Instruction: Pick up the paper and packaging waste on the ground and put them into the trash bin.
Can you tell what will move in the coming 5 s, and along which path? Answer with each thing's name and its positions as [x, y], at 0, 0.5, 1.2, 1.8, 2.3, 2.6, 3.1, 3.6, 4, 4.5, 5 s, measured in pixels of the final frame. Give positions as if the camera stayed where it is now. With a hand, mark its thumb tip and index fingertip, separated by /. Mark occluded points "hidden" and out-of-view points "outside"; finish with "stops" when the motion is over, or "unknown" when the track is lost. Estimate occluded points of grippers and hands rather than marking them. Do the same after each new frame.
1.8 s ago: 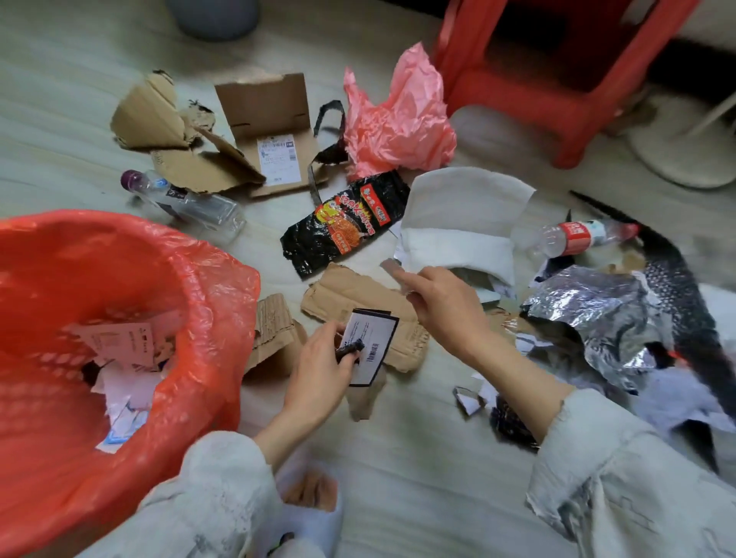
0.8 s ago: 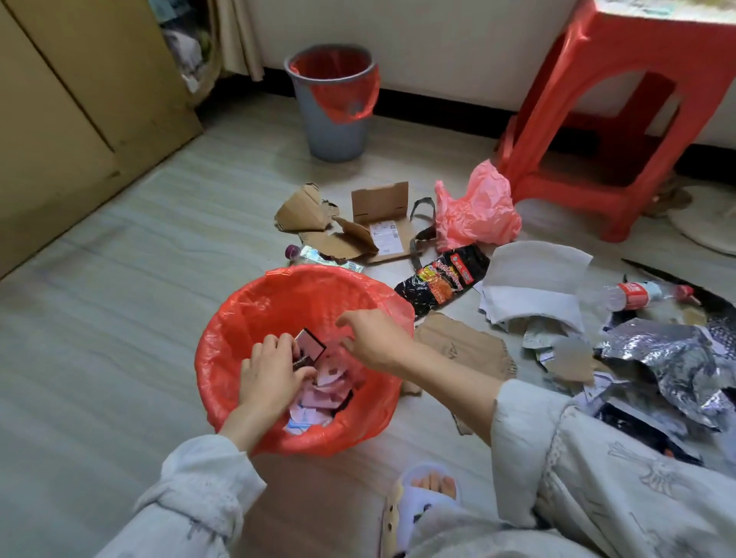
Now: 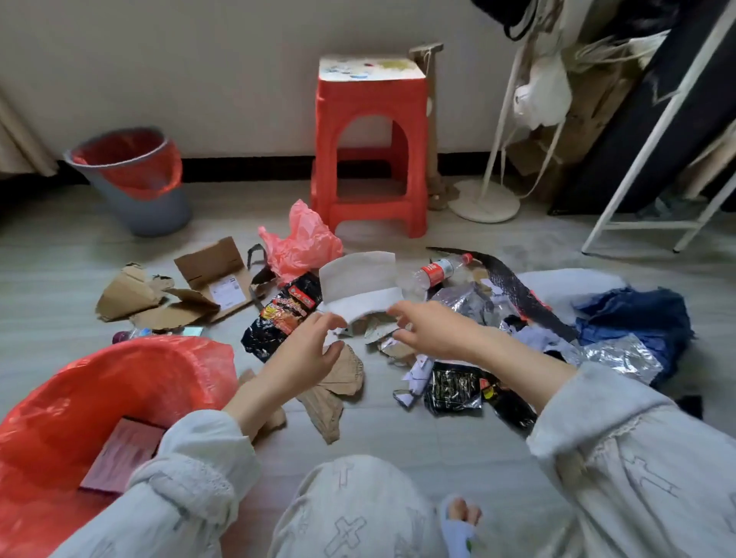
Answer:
folded white paper strip: [415, 377] [415, 377] [416, 389] [398, 379] [312, 309] [140, 348] hidden hidden hidden hidden hidden
flattened black printed package: [455, 389] [455, 389] [471, 398] [465, 385] [383, 315] [219, 322] [130, 439] [130, 439] hidden hidden hidden
small black bubble wrap piece: hidden hidden [437, 394] [437, 394] [437, 394] [437, 394] [437, 394] [437, 394] [458, 382] [413, 397] [403, 406]
small black and yellow wrapper: [508, 406] [508, 406] [508, 406] [508, 406] [508, 406] [508, 406] [508, 406] [508, 406] [510, 405] [497, 422] [493, 433]
left hand: [344, 339]/[348, 320] [414, 381]/[417, 371] [412, 397]/[406, 384] [397, 387]/[392, 377] [312, 330]/[309, 314] [146, 356]/[135, 350] [97, 421]/[89, 393] [363, 346]/[370, 332] [430, 396]/[461, 386] [440, 417]/[432, 422] [421, 412]/[425, 397]
right hand: [392, 331]/[386, 309] [464, 377]/[460, 367] [465, 410]/[453, 368] [464, 367]/[465, 369] [389, 290]/[392, 296] [224, 283]/[229, 283] [181, 370]/[198, 351] [427, 342]/[426, 350] [511, 413]/[510, 398] [487, 443]/[488, 430] [501, 427]/[498, 408]

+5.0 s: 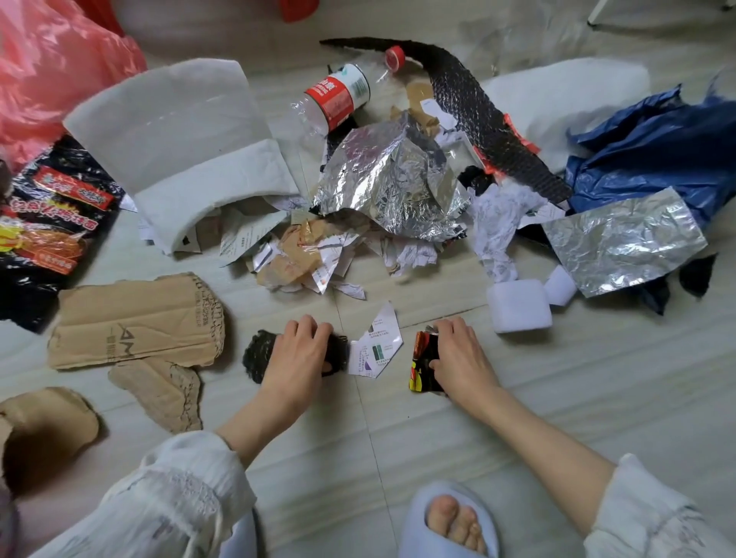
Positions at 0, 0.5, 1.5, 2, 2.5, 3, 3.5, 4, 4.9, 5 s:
small black bubble wrap piece: [290, 356] [279, 286] [190, 406] hidden outside hidden hidden hidden hidden hidden
small black and yellow wrapper: [428, 361] [379, 353] [338, 323] hidden hidden hidden hidden hidden hidden hidden
white printed paper scrap: [375, 344] [364, 347] [291, 322] hidden hidden hidden hidden hidden hidden hidden
bunch of brown and white paper scraps: [301, 253] [324, 248] [254, 292] outside outside hidden hidden hidden hidden hidden
torn greyish printed paper: [248, 230] [248, 230] [248, 230] [248, 230] [248, 230] [248, 230] [248, 230] [239, 253] [229, 286] [186, 286]
bunch of torn white paper: hidden hidden hidden [263, 331] [263, 331] [263, 331] [263, 331] [313, 296] [313, 264] [265, 265]
left hand: [320, 358]/[324, 331] [322, 292]/[324, 281] [204, 347]/[211, 297] unknown
right hand: [439, 353]/[435, 324] [381, 334]/[380, 329] [336, 311]/[330, 296] unknown

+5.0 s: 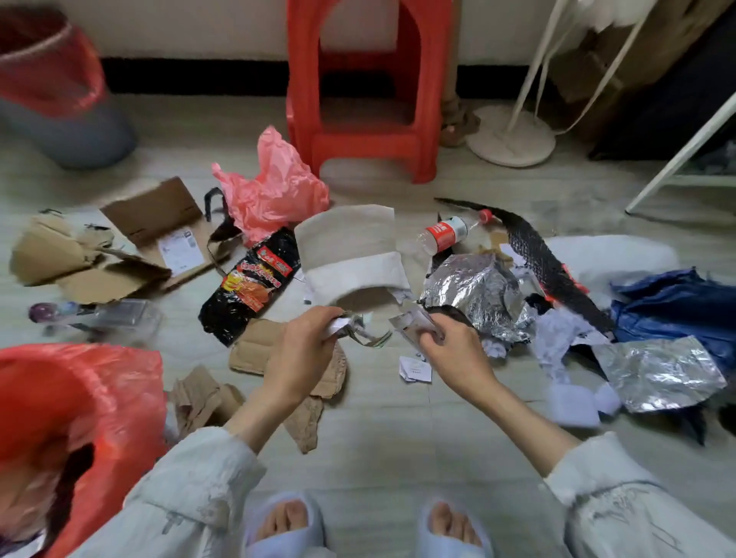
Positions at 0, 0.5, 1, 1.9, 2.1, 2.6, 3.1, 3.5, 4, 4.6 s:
torn greyish printed paper: [354, 329] outside outside hidden hidden hidden hidden hidden hidden hidden
bunch of torn white paper: [414, 324] [20, 370] outside hidden hidden hidden hidden hidden hidden hidden
small square white paper scrap: [415, 369] [415, 369] [415, 369] [415, 369] [415, 369] [415, 369] [410, 384] [414, 389] hidden hidden
crumpled off-white tissue: [437, 317] [437, 317] [437, 317] [437, 317] [437, 317] [439, 316] [411, 366] [407, 378] [396, 373] outside
crumpled white paper wad: [493, 347] [493, 347] [493, 347] [493, 347] [493, 347] [471, 343] [450, 375] [444, 379] [441, 376] [86, 398]
left hand: [333, 330]/[344, 314] outside outside [383, 356]/[395, 329] [408, 367]/[426, 343] [413, 372]/[441, 333] [378, 399]/[408, 371] [386, 403]/[407, 387] [358, 392]/[391, 377] outside
right hand: [424, 331]/[418, 335] [57, 375]/[57, 387] outside [455, 345]/[450, 332] [476, 356]/[472, 336] [474, 358]/[466, 332] [472, 403]/[463, 373] [462, 422]/[446, 379] [458, 369]/[444, 371] [165, 367]/[125, 365]

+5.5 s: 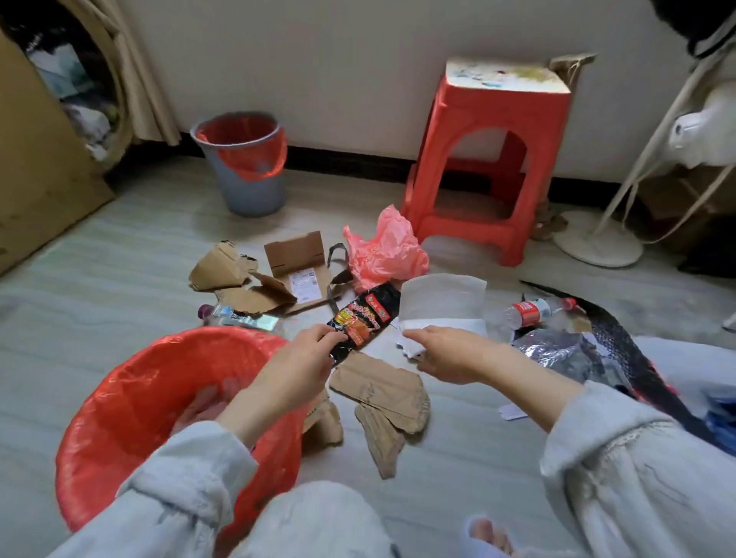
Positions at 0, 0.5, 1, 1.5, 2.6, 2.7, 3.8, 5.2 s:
white padded bag: [443, 308] [443, 308] [443, 307] [453, 398] [461, 394] [455, 393] [461, 394] [253, 301]
white printed paper tags: [513, 411] [513, 411] [513, 411] [513, 411] [513, 411] [513, 411] [506, 410] [345, 304]
left hand: [331, 353]/[346, 325] [411, 356]/[423, 340] [414, 354]/[426, 323] [410, 386]/[429, 370] [437, 392]/[444, 386] [446, 418]/[450, 405] [438, 409]/[452, 400] [238, 336]/[234, 301]
right hand: [415, 361]/[401, 329] [477, 349]/[467, 324] [468, 345]/[460, 333] [462, 384]/[461, 379] [475, 447]/[461, 417] [475, 437]/[462, 411] [513, 419]/[518, 407] [361, 301]/[350, 299]

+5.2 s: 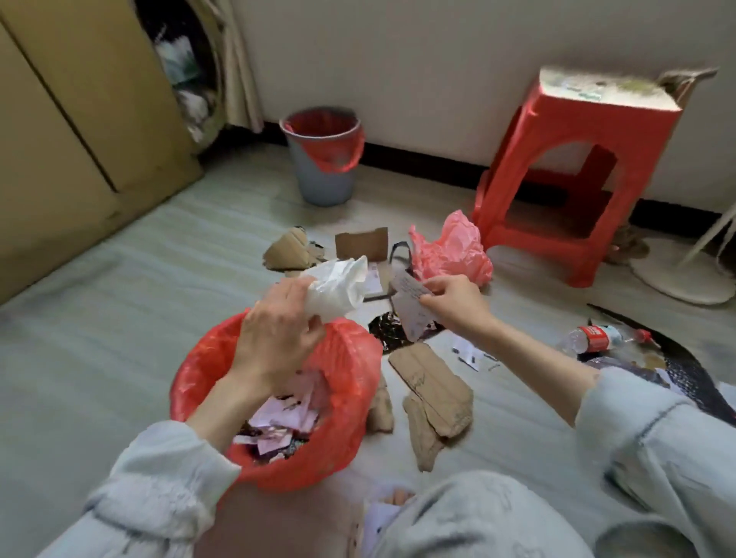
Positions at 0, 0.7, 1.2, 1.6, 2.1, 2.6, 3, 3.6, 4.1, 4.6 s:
white padded bag: [333, 288] [296, 419] [296, 431] [290, 432] [280, 418] stops
white printed paper tags: [409, 299] [306, 340] [305, 343] [294, 353] hidden hidden hidden hidden hidden hidden
glossy white torn wrapper pieces: [469, 351] [469, 351] [469, 351] [469, 351] [469, 351] [469, 351] [464, 335] [468, 361] [462, 355] [463, 356]
crumpled white and green paper scraps: [532, 374] [532, 374] [532, 374] [532, 374] [532, 374] [526, 372] [520, 370] [505, 387] [487, 357] [483, 361]
left hand: [313, 318]/[312, 286] [287, 420]/[281, 407] [272, 414]/[280, 409] [283, 431]/[280, 403] [272, 355]/[284, 336] [435, 344]/[445, 330] [463, 358]/[464, 330] [456, 369]/[463, 346] [450, 363]/[453, 348] [448, 361]/[453, 351]
right hand: [427, 299]/[414, 295] [326, 346]/[322, 347] [323, 348]/[319, 350] [313, 345]/[304, 342] [320, 354]/[309, 343] [491, 348]/[486, 341] [514, 391]/[518, 364] [525, 430]/[518, 409] [495, 358]/[488, 343] [487, 354]/[488, 360]

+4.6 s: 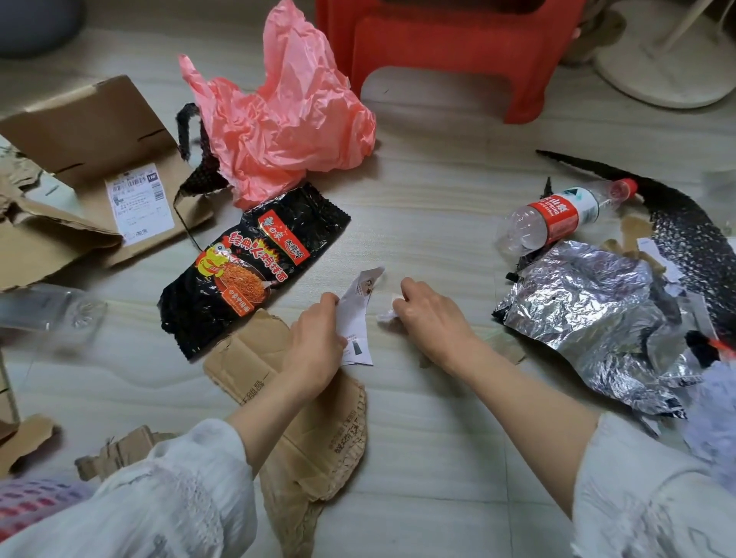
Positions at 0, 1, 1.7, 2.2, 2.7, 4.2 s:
tiny grey scrap: hidden [437, 381] [437, 381] [437, 381] [415, 356] hidden
black instant noodle packet: [253, 268] [253, 268] [253, 268] [253, 268] [256, 263] [351, 350]

